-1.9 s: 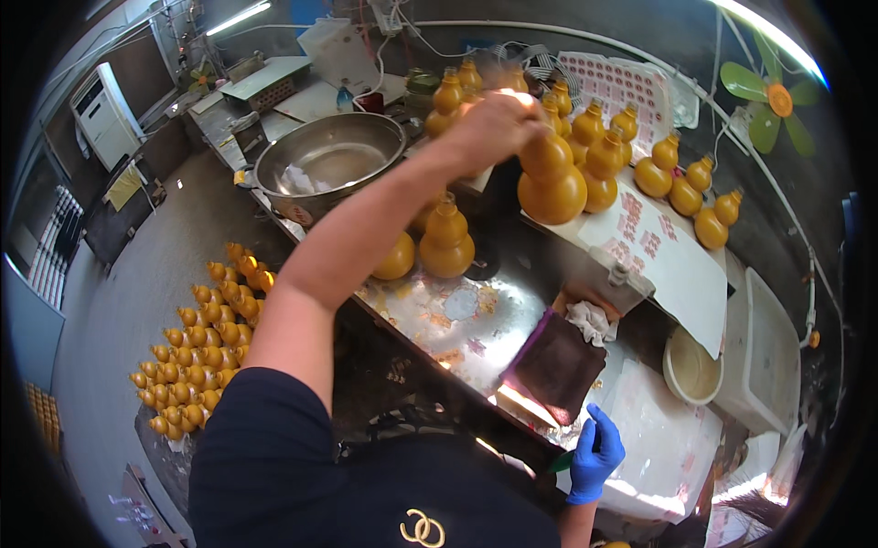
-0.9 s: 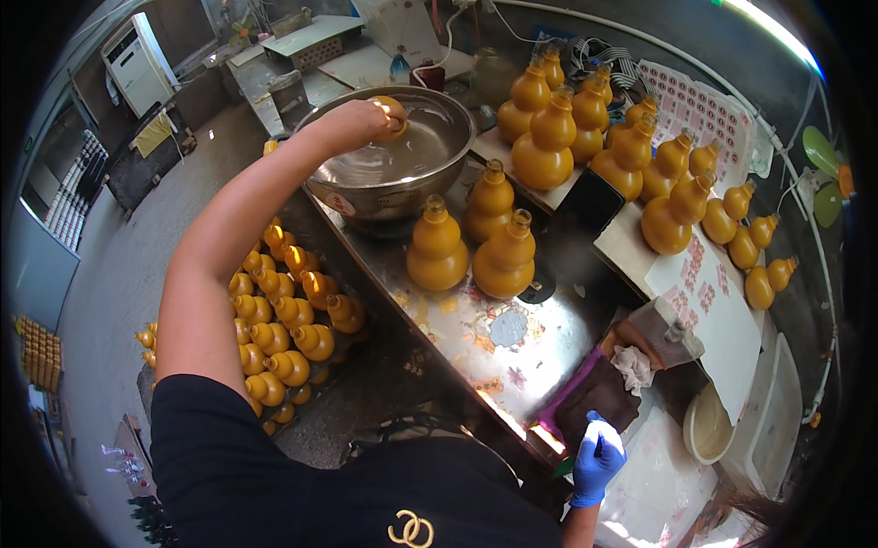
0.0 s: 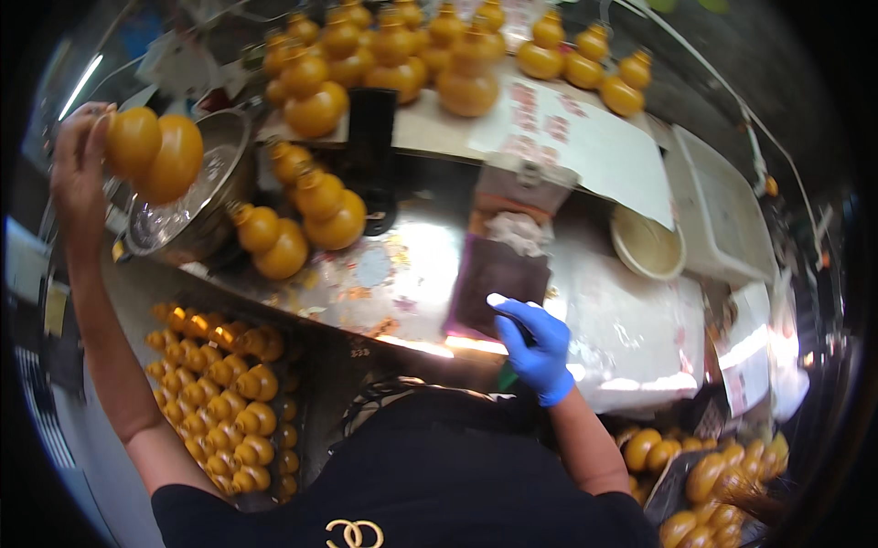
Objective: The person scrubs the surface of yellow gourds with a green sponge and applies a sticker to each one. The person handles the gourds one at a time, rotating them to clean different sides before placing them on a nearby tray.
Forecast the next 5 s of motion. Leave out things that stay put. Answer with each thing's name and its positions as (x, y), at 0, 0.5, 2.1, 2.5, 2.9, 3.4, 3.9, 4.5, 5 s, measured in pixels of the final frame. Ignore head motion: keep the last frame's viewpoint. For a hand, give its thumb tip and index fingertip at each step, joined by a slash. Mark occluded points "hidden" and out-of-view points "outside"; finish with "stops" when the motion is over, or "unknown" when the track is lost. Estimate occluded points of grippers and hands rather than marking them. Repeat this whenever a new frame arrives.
yellow gourd-shaped bottle: (158, 153) (521, 253) stops
green scraper: (508, 375) (533, 349) (580, 388) (662, 416) (647, 381) (785, 319) (693, 334) (646, 272) (643, 264)
small white backing sheet: (631, 315) (631, 315) (633, 317) (653, 325) (672, 328) (753, 297) (758, 333) stops
left hand: (103, 124)/(107, 115) (517, 157)/(517, 133) (484, 314)/(463, 242) (468, 316)/(445, 248) (460, 308)/(440, 245) (461, 303)/(446, 238) (503, 355)/(518, 344) (514, 358)/(522, 352) (492, 341)/(504, 336)
right hand: (505, 319)/(499, 302) (515, 296)/(549, 246) (585, 336)/(587, 335) (660, 369)/(660, 368) (652, 332)/(666, 337) (790, 299)/(792, 295) (698, 301)/(694, 292) (645, 232)/(645, 234) (644, 229)/(648, 225)

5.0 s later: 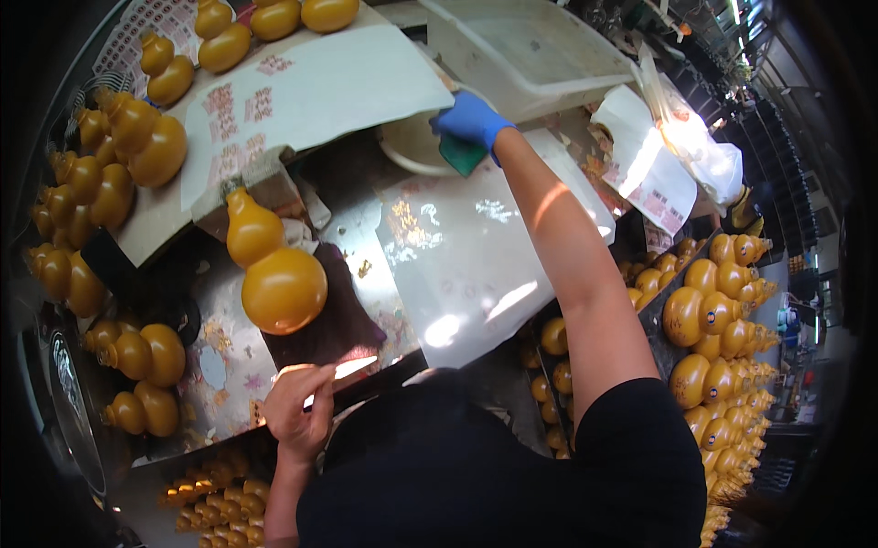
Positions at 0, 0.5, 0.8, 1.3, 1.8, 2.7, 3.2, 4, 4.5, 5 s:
green scraper: (461, 153) (511, 165) (623, 156) (623, 75) (548, 65) (587, 204) (495, 175) (535, 76) (453, 41) (470, 102)
cream plastic bowl: (428, 134) (449, 133) (542, 142) (599, 50) (529, 44) (529, 142) (461, 127) (453, 122) stops
left hand: (323, 376)/(324, 369) (294, 367)/(295, 360) (290, 371)/(291, 364) (281, 367)/(281, 355) (276, 377)/(270, 359) (280, 382)/(279, 375) (272, 386)/(272, 379) (258, 374)/(256, 362) (255, 360)/(252, 349) (249, 365)/(247, 350)
right hand: (436, 119)/(442, 111) (496, 141)/(498, 143) (590, 132)/(588, 140) (628, 56)/(630, 60) (553, 54)/(553, 59) (583, 169)/(575, 175) (495, 147)/(490, 151) (524, 46)/(522, 57) (416, 17)/(412, 33) (452, 92)/(449, 103)

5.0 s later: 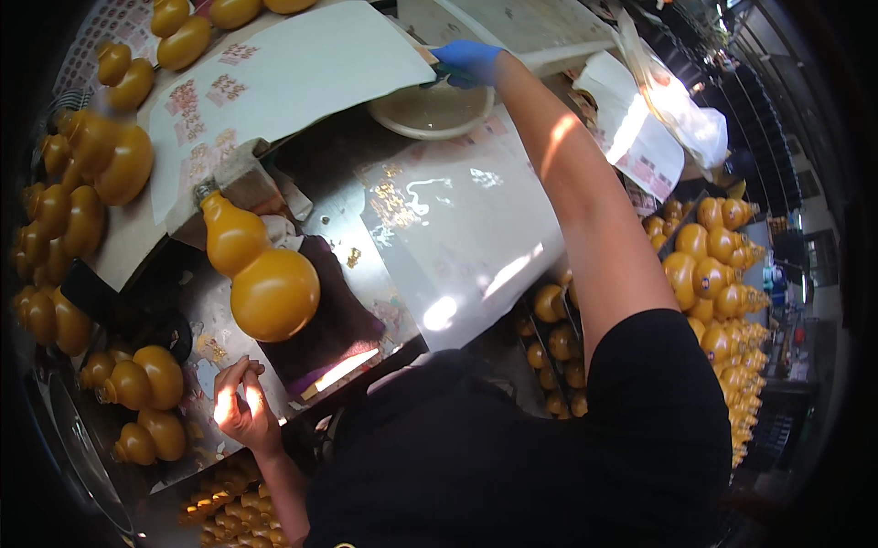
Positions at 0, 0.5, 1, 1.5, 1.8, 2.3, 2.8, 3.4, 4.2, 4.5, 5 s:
green scraper: (447, 75) (549, 246) (575, 187) (578, 172) (591, 162) (584, 174) (358, 168) (374, 190) (451, 373) (421, 380) (422, 374)
large glossy decal sheet: (460, 226) (460, 226) (477, 207) (484, 211) (495, 214) (479, 221) (472, 225) stops
translucent barcode sticker: hidden hidden hidden hidden hidden hidden hidden hidden (340, 351) (310, 336) (316, 340)
left hand: (249, 375)/(245, 361) (347, 393)/(343, 365) (441, 327)/(442, 310) (440, 268)/(411, 251) (422, 265)/(404, 232) (417, 298)/(355, 257) (378, 413)/(369, 366) (342, 405)/(335, 359) (333, 363)/(321, 318) (327, 363)/(319, 336) (307, 365)/(298, 355)
right hand: (428, 66)/(426, 78) (551, 192)/(555, 182) (571, 161)/(583, 157) (568, 158)/(569, 155) (573, 149)/(575, 154) (577, 132)/(585, 126) (347, 119)/(348, 111) (351, 135)/(354, 131) (340, 338)/(340, 339) (338, 335)/(325, 321) (329, 345)/(331, 334)

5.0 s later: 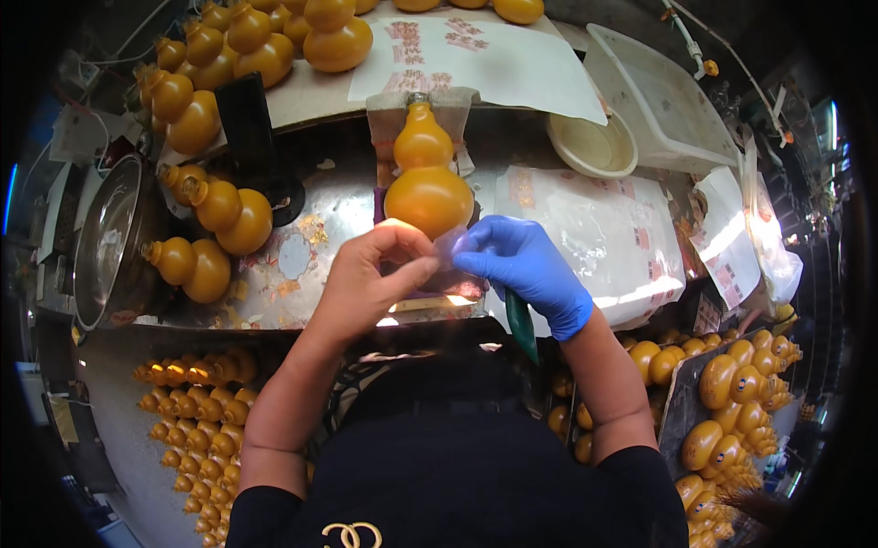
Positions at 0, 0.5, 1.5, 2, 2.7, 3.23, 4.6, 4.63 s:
green scraper: (521, 322) (515, 324) (528, 301) (484, 298) (508, 283) (499, 283) stops
translucent barcode sticker: (451, 249) (444, 247) (472, 216) (434, 208) stops
left hand: (432, 264)/(428, 253) (429, 247)/(418, 192) (437, 240)/(417, 172) (421, 206)/(395, 161) (421, 198)/(396, 160) (417, 200)/(396, 166) (424, 209)/(399, 168) (425, 210)/(399, 168)
right hand: (461, 258)/(462, 254) (460, 257)/(462, 252) (483, 231)/(481, 230) (441, 221)/(446, 219) (450, 210)/(451, 194) (446, 204)/(447, 193) (444, 211)/(448, 198) (443, 212)/(448, 197)

